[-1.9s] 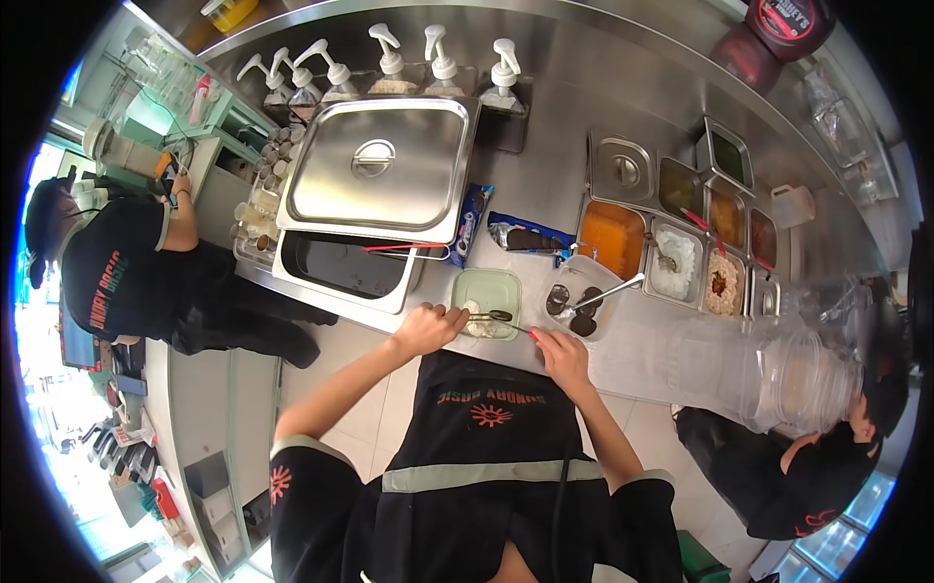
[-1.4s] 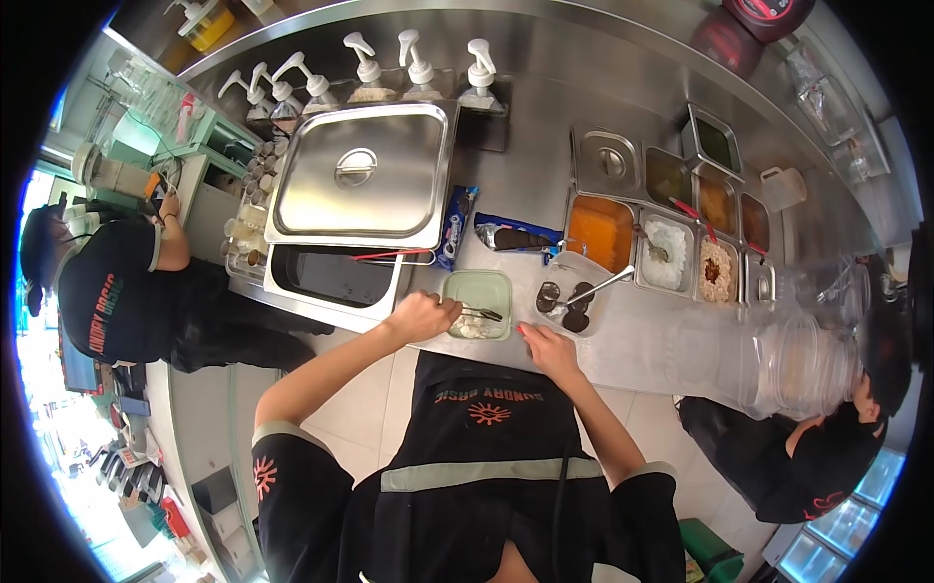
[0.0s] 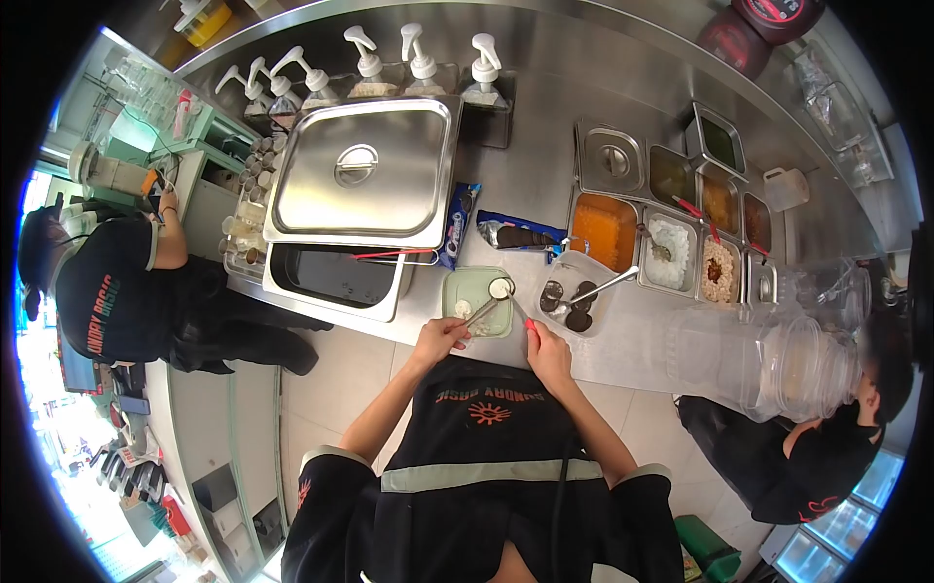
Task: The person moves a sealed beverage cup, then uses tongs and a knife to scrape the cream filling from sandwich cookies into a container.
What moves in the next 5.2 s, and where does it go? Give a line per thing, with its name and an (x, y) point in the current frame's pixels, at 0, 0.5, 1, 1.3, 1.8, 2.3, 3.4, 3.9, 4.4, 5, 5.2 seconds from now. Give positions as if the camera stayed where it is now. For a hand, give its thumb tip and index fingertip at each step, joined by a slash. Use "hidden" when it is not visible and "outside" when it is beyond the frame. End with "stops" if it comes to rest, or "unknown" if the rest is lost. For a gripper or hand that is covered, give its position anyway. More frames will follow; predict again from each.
metal tongs: (479, 312) (468, 320) (457, 336) (457, 336) (511, 329) (477, 335) (479, 309) (466, 331) (491, 326) (489, 251) (493, 252)
red-handled knife: (525, 319) (513, 322) (499, 325) (498, 324) (519, 335) (517, 309) (523, 317) (514, 310) (517, 320) (527, 323) (525, 323)
chocolate sandwich cookie: (499, 289) (485, 295) (473, 313) (472, 314) (538, 303) (551, 306) hidden hidden hidden hidden hidden
chocolate cookie half: (508, 284) (508, 284) (508, 284) (508, 284) (508, 284) (508, 284) (490, 286) (479, 308) (512, 299) (553, 290) (553, 290)
left hand: (464, 329)/(466, 325) (451, 337)/(457, 338) (441, 356)/(446, 357) (440, 356)/(445, 357) (488, 348)/(492, 345) (462, 351)/(465, 356) (472, 328)/(476, 329) (455, 351)/(459, 351) (476, 350)/(478, 344) (479, 267)/(481, 269) (481, 265)/(484, 268)
right hand: (531, 332)/(533, 325) (523, 336)/(521, 321) (515, 337)/(506, 321) (512, 337)/(504, 322) (519, 340)/(520, 322) (518, 325)/(520, 309) (526, 327)/(527, 317) (529, 331)/(520, 312) (520, 332)/(520, 314) (530, 334)/(532, 317) (529, 336)/(530, 319)

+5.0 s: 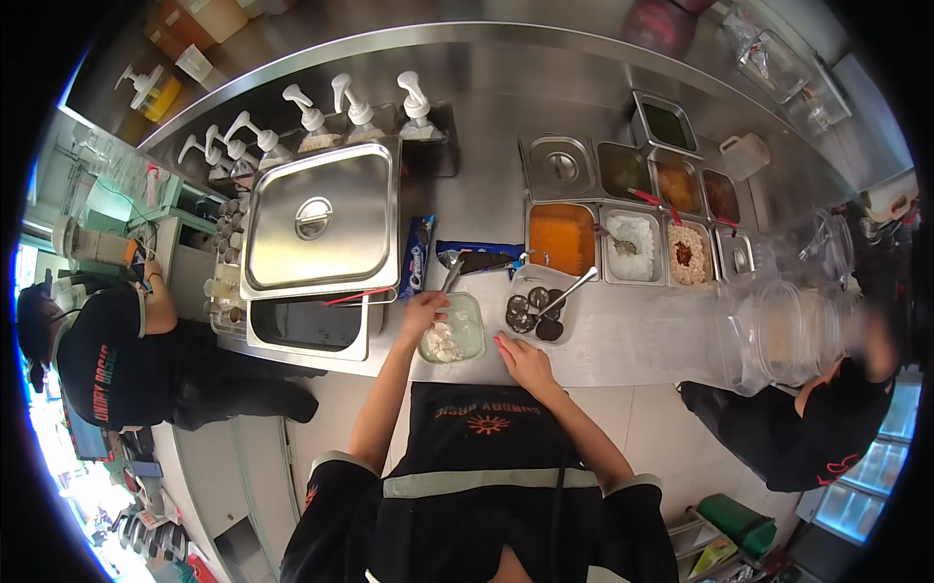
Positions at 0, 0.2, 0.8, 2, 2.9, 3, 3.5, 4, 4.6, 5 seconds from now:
metal tongs: (451, 278) (455, 279) (429, 321) (446, 334) (454, 338) (454, 338) (452, 338) (435, 343) (468, 333) (494, 331)
red-handled knife: (498, 341) (496, 341) (480, 346) (514, 338) (504, 348) (502, 348) (500, 349) (505, 336) (512, 335) (515, 343)
chocolate sandwich cookie: (466, 261) (468, 261) (450, 297) (467, 318) (470, 339) (470, 339) (468, 340) (463, 316) stops
chocolate cookie half: hidden hidden hidden hidden hidden hidden hidden (482, 310) (482, 311) (521, 307)
left hand: (443, 295)/(446, 296) (445, 293)/(449, 295) (419, 341)/(417, 334) (431, 353)/(430, 342) (425, 346)/(427, 336) (425, 346)/(426, 337) (422, 346)/(426, 335) (427, 363)/(418, 352) (460, 351)/(463, 351) (474, 354)/(478, 348)
right hand: (502, 351)/(501, 335) (502, 353)/(500, 337) (488, 354)/(486, 339) (519, 351)/(520, 338) (514, 356)/(508, 343) (513, 357)/(507, 344) (514, 355)/(506, 344) (509, 346)/(509, 333) (521, 347)/(522, 337) (521, 353)/(521, 340)

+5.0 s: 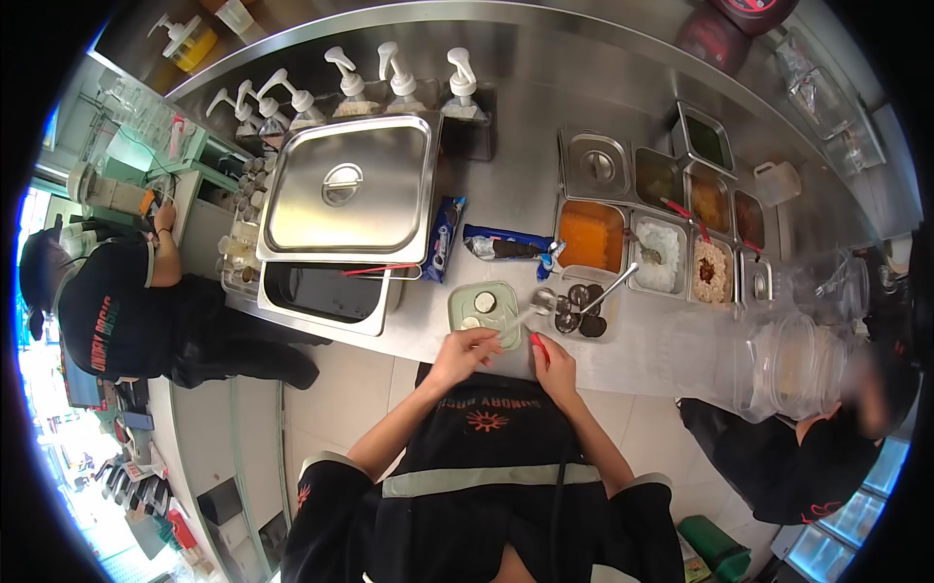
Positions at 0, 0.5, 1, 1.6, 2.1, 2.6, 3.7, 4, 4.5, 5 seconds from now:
metal tongs: (515, 322) (477, 339) (467, 326) (464, 321) (466, 341) (464, 340) (531, 322) (481, 267) (478, 273) (467, 313)
red-handled knife: (533, 337) (522, 328) (506, 319) (507, 318) (507, 322) (502, 335) (528, 336) (530, 335) (532, 336) (515, 339)
chocolate sandwich cookie: (485, 302) (485, 302) (474, 299) (473, 296) (479, 319) (479, 320) (566, 304) hidden hidden hidden
chocolate cookie half: (544, 302) (564, 307) hidden hidden hidden hidden hidden hidden hidden hidden
chocolate sandwich cookie: hidden hidden hidden hidden hidden hidden hidden (499, 249) (501, 252) (490, 301)
left hand: (492, 343)/(496, 338) (465, 358)/(467, 364) (461, 349)/(464, 347) (456, 343)/(459, 340) (451, 359)/(456, 360) (450, 360)/(455, 360) (511, 340)/(513, 334) (477, 285)/(473, 285) (465, 289)/(469, 287) (450, 330)/(448, 319)
right hand: (537, 348)/(539, 335) (526, 336)/(527, 328) (515, 329)/(516, 322) (513, 328)/(514, 322) (519, 339)/(513, 322) (517, 347)/(510, 331) (531, 349)/(532, 331) (532, 346)/(536, 328) (534, 346)/(536, 330) (520, 351)/(518, 338)

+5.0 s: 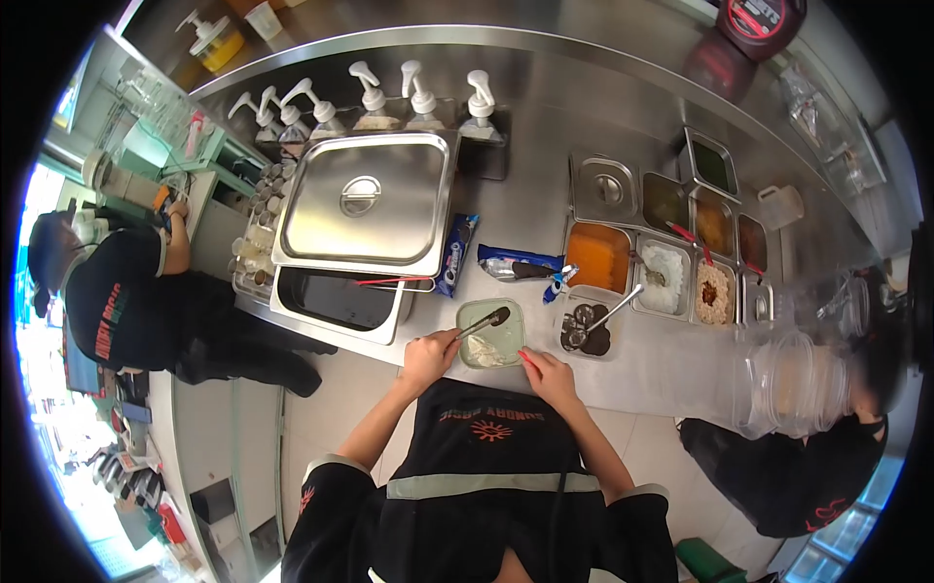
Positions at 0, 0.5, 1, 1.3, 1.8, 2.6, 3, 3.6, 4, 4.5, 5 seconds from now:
metal tongs: (476, 326) (481, 336) (480, 333) (481, 332) (471, 322) (452, 334) (458, 339) (467, 362) (466, 362) (508, 355) (484, 350)
red-handled knife: (521, 354) (533, 358) (532, 354) (529, 352) (523, 347) (507, 332) (499, 336) (507, 359) (517, 350) (528, 356) (534, 341)
chocolate sandwich cookie: (499, 316) (498, 334) (495, 335) (494, 334) (498, 316) stops
chocolate cookie half: hidden hidden hidden hidden (483, 330) (472, 315) (477, 322) (486, 348) (485, 345) (535, 334) hidden
left hand: (459, 342)/(458, 332) (451, 344)/(452, 338) (450, 334)/(451, 327) (451, 333)/(455, 325) (449, 326)/(454, 308) (439, 351)/(441, 353) (444, 354)/(449, 358) (451, 378)/(454, 378) (450, 378)/(453, 379) (489, 372)/(492, 369) (474, 365)/(472, 368)
right hand: (526, 366)/(524, 353) (539, 363)/(536, 354) (537, 361)/(536, 351) (534, 359)/(532, 347) (530, 354)/(529, 342) (514, 342)/(514, 331) (519, 352)/(511, 338) (524, 369)/(518, 354) (531, 369)/(525, 354) (531, 370)/(533, 354) (536, 353)/(539, 339)

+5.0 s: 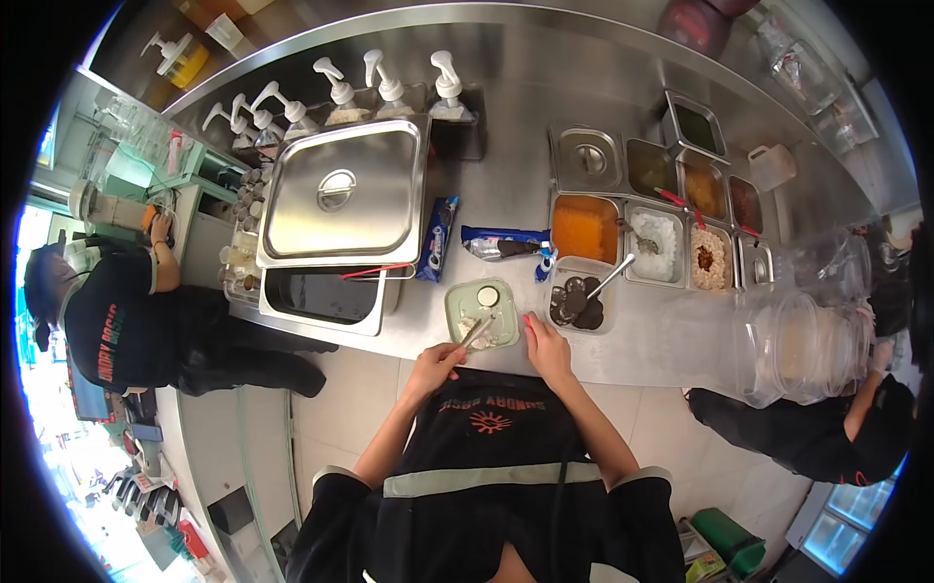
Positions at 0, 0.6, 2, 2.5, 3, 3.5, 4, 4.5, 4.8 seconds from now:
metal tongs: (474, 332) (463, 330) (462, 319) (467, 314) (451, 322) (442, 318) (452, 320) stops
red-handled knife: (525, 319) (512, 322) (517, 314) (509, 311) (493, 312) (489, 309) (494, 312) stops
chocolate sandwich cookie: (487, 296) (472, 302) (484, 283) (478, 289) (459, 297) (456, 298) (461, 298) stops
left hand: (464, 349)/(464, 352) (452, 353)/(457, 355) (460, 338)/(457, 330) (463, 334)/(462, 329) (444, 342)/(448, 340) stops
right hand: (528, 331)/(530, 316) (521, 334)/(521, 325) (520, 324)/(522, 314) (514, 323)/(514, 312) (500, 322)/(498, 309) (499, 320)/(498, 310) (503, 321)/(501, 310) stops

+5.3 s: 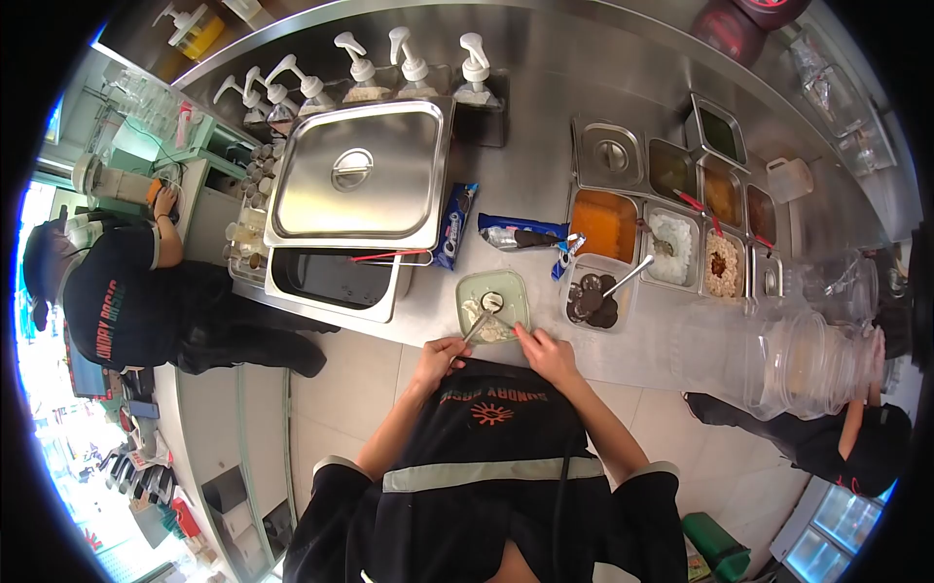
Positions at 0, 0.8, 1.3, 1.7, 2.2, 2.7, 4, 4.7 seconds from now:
metal tongs: (476, 325) (478, 329) (476, 325) (525, 291) (515, 249) (475, 283) (478, 313) (488, 318)
red-handled knife: (512, 328) (511, 328) (531, 318) (536, 326) (539, 332) (539, 315) (538, 336) (528, 334)
chocolate sandwich cookie: hidden hidden hidden (528, 238) (539, 240) (499, 267) (496, 305) (498, 321)
left hand: (462, 343)/(468, 344) (463, 345)/(469, 347) (460, 343)/(466, 344) (513, 310)/(513, 305) (502, 259)/(504, 262) (463, 298)/(464, 294) (453, 330)/(456, 319) (459, 320)/(464, 310)
right hand: (528, 340)/(521, 323) (530, 339)/(523, 321) (539, 334)/(539, 316) (540, 341)/(542, 322) (542, 344)/(543, 327) (541, 329)/(544, 314) (544, 347)/(539, 333) (540, 345)/(534, 330)

